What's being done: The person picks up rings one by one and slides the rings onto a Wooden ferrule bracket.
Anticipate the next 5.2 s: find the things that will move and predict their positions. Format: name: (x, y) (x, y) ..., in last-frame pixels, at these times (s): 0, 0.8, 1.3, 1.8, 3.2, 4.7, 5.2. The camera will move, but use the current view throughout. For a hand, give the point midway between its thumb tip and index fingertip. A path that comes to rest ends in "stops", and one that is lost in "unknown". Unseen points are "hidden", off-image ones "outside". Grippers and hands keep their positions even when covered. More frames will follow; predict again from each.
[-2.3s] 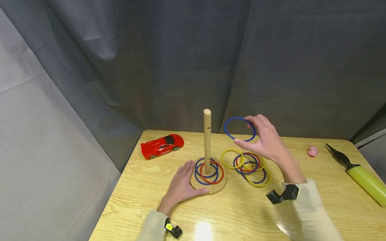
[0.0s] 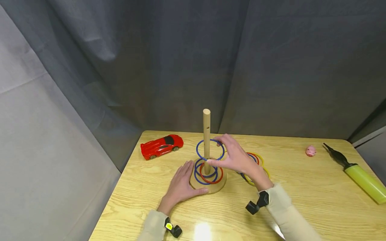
blue plastic ring: (210, 150) (207, 169) (206, 173) (204, 178) stops
yellow plastic ring: (232, 159) (232, 159) (232, 159) (232, 159) (232, 159) (234, 154) (237, 147)
right hand: (216, 150) (212, 169) (211, 172) (216, 165) (235, 157) (239, 154) (241, 147)

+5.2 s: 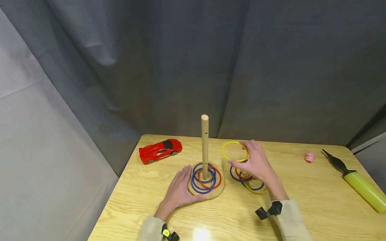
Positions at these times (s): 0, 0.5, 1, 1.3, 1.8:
yellow plastic ring: (235, 152) (238, 148) (241, 134) (238, 128) (231, 118)
right hand: (239, 152) (243, 149) (245, 135) (243, 130) (236, 120)

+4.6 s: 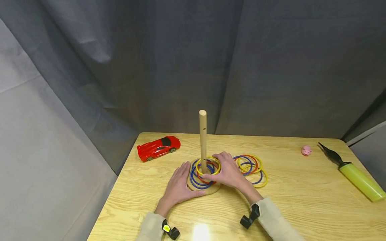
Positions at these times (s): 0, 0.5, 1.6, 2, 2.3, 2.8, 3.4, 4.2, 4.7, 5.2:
blue plastic ring: (242, 166) (242, 166) (242, 166) (239, 165) (239, 165) (237, 162) (235, 158) (236, 148) (236, 137) (233, 123)
right hand: (213, 166) (218, 165) (244, 164) (243, 164) (243, 165) (243, 163) (239, 159) (240, 149) (240, 139) (237, 125)

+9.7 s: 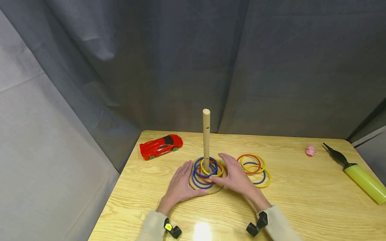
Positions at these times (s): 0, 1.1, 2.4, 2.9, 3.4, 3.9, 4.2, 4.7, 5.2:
red plastic ring: (249, 163) (249, 163) (247, 164) (246, 164) (248, 162) (251, 156) (252, 154) (253, 151) (247, 137)
right hand: (219, 164) (244, 159) (252, 163) (251, 164) (252, 162) (255, 156) (256, 154) (257, 152) (251, 139)

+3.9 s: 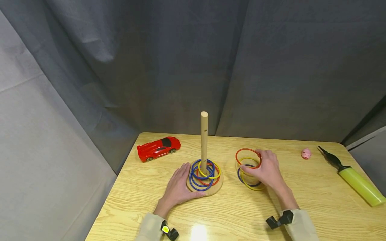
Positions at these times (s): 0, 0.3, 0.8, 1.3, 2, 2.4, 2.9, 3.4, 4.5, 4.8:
red plastic ring: (249, 158) (249, 156) (250, 153) (244, 139) (236, 120) (226, 115) (212, 122) (207, 141) (207, 173) (205, 176)
right hand: (252, 159) (253, 156) (254, 154) (248, 141) (240, 121) (230, 117) (217, 124) (212, 141) (212, 172) (211, 172)

